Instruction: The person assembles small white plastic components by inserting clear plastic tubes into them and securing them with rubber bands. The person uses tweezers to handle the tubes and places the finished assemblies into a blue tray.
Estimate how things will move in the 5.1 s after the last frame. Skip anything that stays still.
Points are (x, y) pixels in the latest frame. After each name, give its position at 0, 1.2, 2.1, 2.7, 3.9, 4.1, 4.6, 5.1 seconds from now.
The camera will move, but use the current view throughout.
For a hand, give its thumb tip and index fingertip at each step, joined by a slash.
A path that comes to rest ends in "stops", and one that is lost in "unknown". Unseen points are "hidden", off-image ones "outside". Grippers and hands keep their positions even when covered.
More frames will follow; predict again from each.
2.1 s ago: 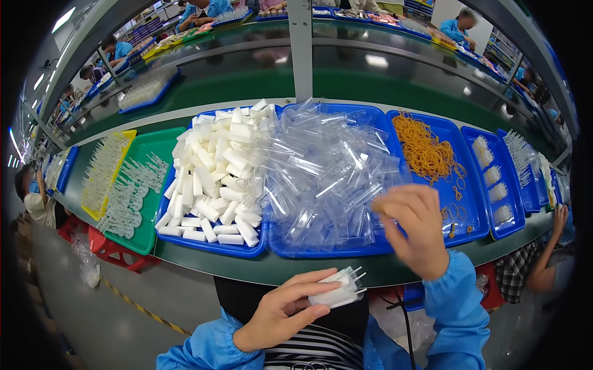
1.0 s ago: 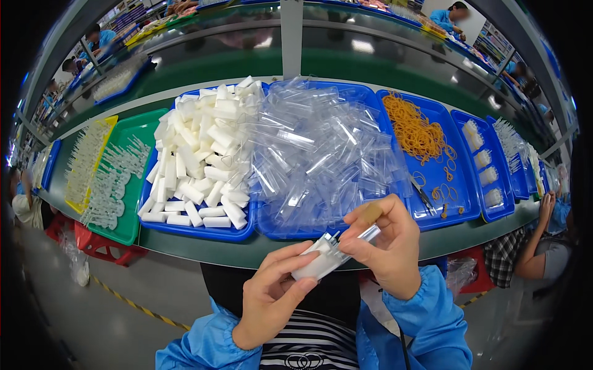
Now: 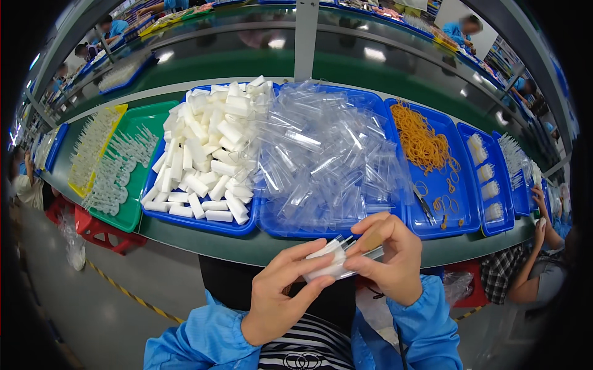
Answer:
white pronged assembly with clear sleeves: (328, 263) (324, 265) (334, 269) (333, 264) (330, 265) (337, 263) (344, 245) (354, 252)
clear plastic tube: (361, 258) (331, 268) (336, 276) hidden hidden hidden hidden hidden
clear plastic tube: hidden hidden hidden (362, 259) (343, 275) (342, 272) hidden hidden
left hand: (324, 278)/(329, 259) (315, 292)/(313, 267) (323, 283)/(329, 263) (324, 281)/(330, 260) (320, 276)/(322, 265) (325, 276)/(328, 259) (338, 268)/(341, 238) (342, 283)/(330, 226)
right hand: (340, 264)/(361, 249) (333, 280)/(344, 251) (382, 195)/(386, 177) (369, 267)/(373, 245) (339, 275)/(359, 272) (349, 258)/(368, 255) (351, 272)/(384, 224) (339, 271)/(366, 228)

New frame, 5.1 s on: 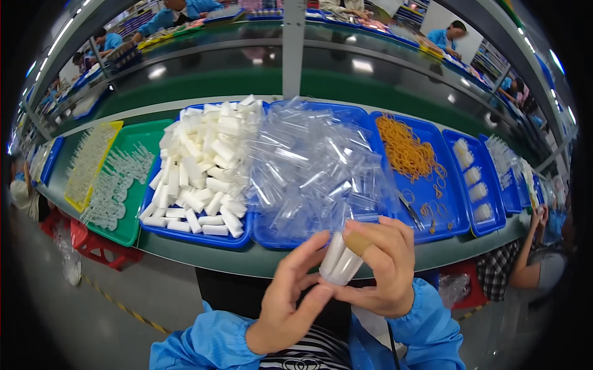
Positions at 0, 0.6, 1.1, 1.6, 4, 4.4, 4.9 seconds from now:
white pronged assembly with clear sleeves: (341, 260) (332, 293) (326, 281) (320, 271) (333, 269) (332, 274) (323, 278)
yellow rubber band: hidden hidden (457, 166) (449, 180) (335, 249) (332, 257) (318, 272)
left hand: (331, 289)/(317, 237) (335, 300)/(347, 279) (344, 304)/(346, 294) (351, 290)/(341, 273) (330, 306)/(316, 236) (327, 313)/(311, 237) (342, 294)/(329, 239)
right hand: (329, 278)/(349, 237) (329, 306)/(336, 271) (378, 276)/(383, 228) (443, 189)/(444, 189) (340, 301)/(335, 229) (338, 306)/(332, 243) (354, 282)/(349, 245)

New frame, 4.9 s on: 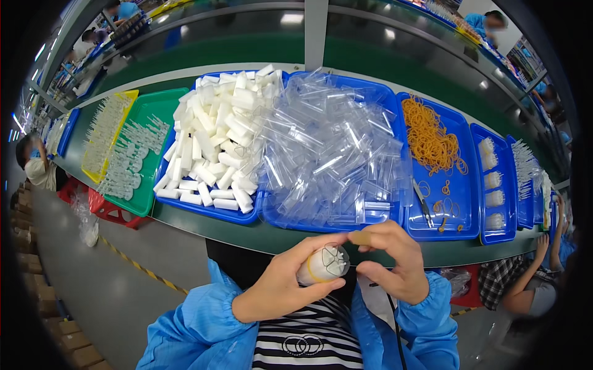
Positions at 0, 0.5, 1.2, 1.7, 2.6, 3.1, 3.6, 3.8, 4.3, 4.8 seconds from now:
white pronged assembly with clear sleeves: (323, 265) (323, 265) (329, 264) (326, 269) (340, 262) (343, 263) (359, 249) (354, 252) (386, 235) (513, 246)
yellow rubber band: (313, 271) (320, 265) (324, 263) (318, 267) (330, 266) (342, 262) (356, 256) (350, 260) (472, 255) (515, 246)
black metal tweezers: (423, 203) (423, 203) (452, 193) (384, 226) (448, 199) hidden hidden hidden hidden (428, 199)
left hand: (339, 283)/(335, 227) (328, 283)/(327, 224) (345, 285)/(346, 259) (345, 291)/(338, 263) (354, 284)/(352, 262) (362, 275)/(356, 239) (342, 273)/(345, 237) (338, 274)/(339, 239) (317, 280)/(322, 250) (318, 276)/(325, 258)
right hand: (352, 274)/(354, 237) (343, 274)/(341, 238) (444, 204)/(445, 193) (364, 245)/(376, 222) (434, 207)/(441, 197) (416, 225)/(415, 203) (385, 247)/(383, 227) (381, 249)/(379, 228) (401, 253)/(412, 226) (510, 251)/(526, 245)

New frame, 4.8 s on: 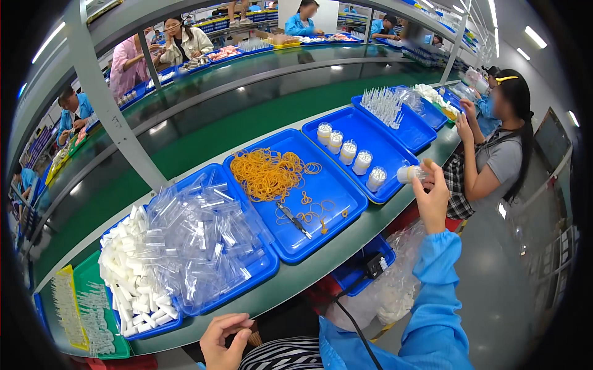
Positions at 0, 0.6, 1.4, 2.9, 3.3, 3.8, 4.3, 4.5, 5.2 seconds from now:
white pronged assembly with clear sleeves: (410, 174) hidden hidden hidden hidden (360, 121) (360, 121) (360, 121) hidden
banded white assembly: (335, 142) (335, 142) (335, 142) (335, 142) (335, 142) (369, 138) (375, 136) (377, 136) (355, 148)
banded white assembly: (348, 152) (348, 152) (348, 152) (348, 152) (348, 152) (377, 152) (383, 148) (385, 147) (365, 157)
banded white assembly: (362, 163) (362, 163) (362, 163) (351, 111) stops
banded white assembly: (376, 179) (376, 179) (374, 172) (358, 120) stops
left hand: (246, 331)/(240, 316) (257, 320)/(254, 306) (278, 310)/(278, 302) (276, 310)/(274, 302) (274, 309)/(274, 301) (275, 308)/(275, 301) (275, 307)/(275, 301) (277, 307)/(276, 301) (281, 311)/(278, 304)
right hand: (412, 179)/(423, 160) (360, 181)/(377, 148) (366, 177)/(381, 149) (348, 112)/(356, 102) (337, 126)/(348, 113) (365, 141)/(373, 130) (360, 127)/(372, 113) (365, 126)/(376, 114) (257, 234)/(243, 227)

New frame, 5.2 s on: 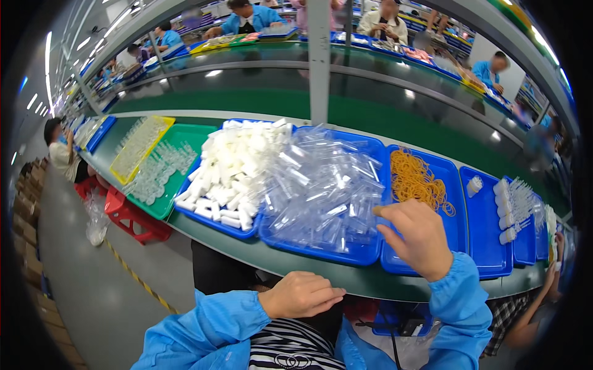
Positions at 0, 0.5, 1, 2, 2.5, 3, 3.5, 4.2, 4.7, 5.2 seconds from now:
translucent pronged base: hidden hidden hidden (229, 240) (234, 244) (216, 231) (217, 232) (225, 238) (211, 227) (218, 225)
white plastic wedge: hidden hidden hidden (236, 186) (237, 224) (220, 222) (224, 226) hidden hidden hidden
white plastic wedge: hidden hidden hidden hidden hidden hidden (223, 167) (217, 217) (214, 216) (223, 216)
left hand: (335, 299)/(341, 292) (186, 233)/(185, 226) (161, 192)/(162, 187) (224, 254)/(222, 240) (230, 256)/(226, 242) (219, 245)/(207, 232) (218, 245)/(212, 235) (225, 251)/(213, 241) (213, 241)/(203, 228) (219, 241)/(215, 228)
right hand: (388, 226)/(385, 211) (355, 208)/(342, 196) (277, 228)/(261, 214) (236, 187)/(244, 174) (244, 218)/(249, 211) (230, 181)/(232, 168) (224, 166)/(226, 156) (224, 221)/(220, 205) (225, 197)/(221, 187) (218, 179)/(218, 168)

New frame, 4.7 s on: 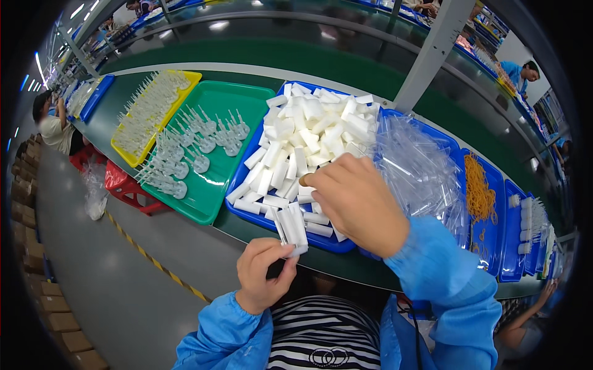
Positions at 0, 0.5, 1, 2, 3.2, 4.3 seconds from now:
translucent pronged base: (294, 240) (299, 233) (336, 260) (321, 257) (285, 238) (350, 270)
white plastic wedge: (296, 225) (305, 221) (352, 256) hidden hidden hidden
white plastic wedge: hidden (308, 173) (352, 225) (341, 251) hidden hidden
left hand: (293, 256)/(289, 247) (296, 251)/(301, 242) (323, 283)/(340, 276) (311, 263)/(301, 254) (279, 253)/(285, 247) (339, 294)/(356, 284)
right hand: (320, 203)/(314, 189) (314, 181)/(309, 161) (354, 221)/(343, 200) (359, 251)/(354, 234) (308, 199)/(311, 183) (374, 204)/(374, 196)

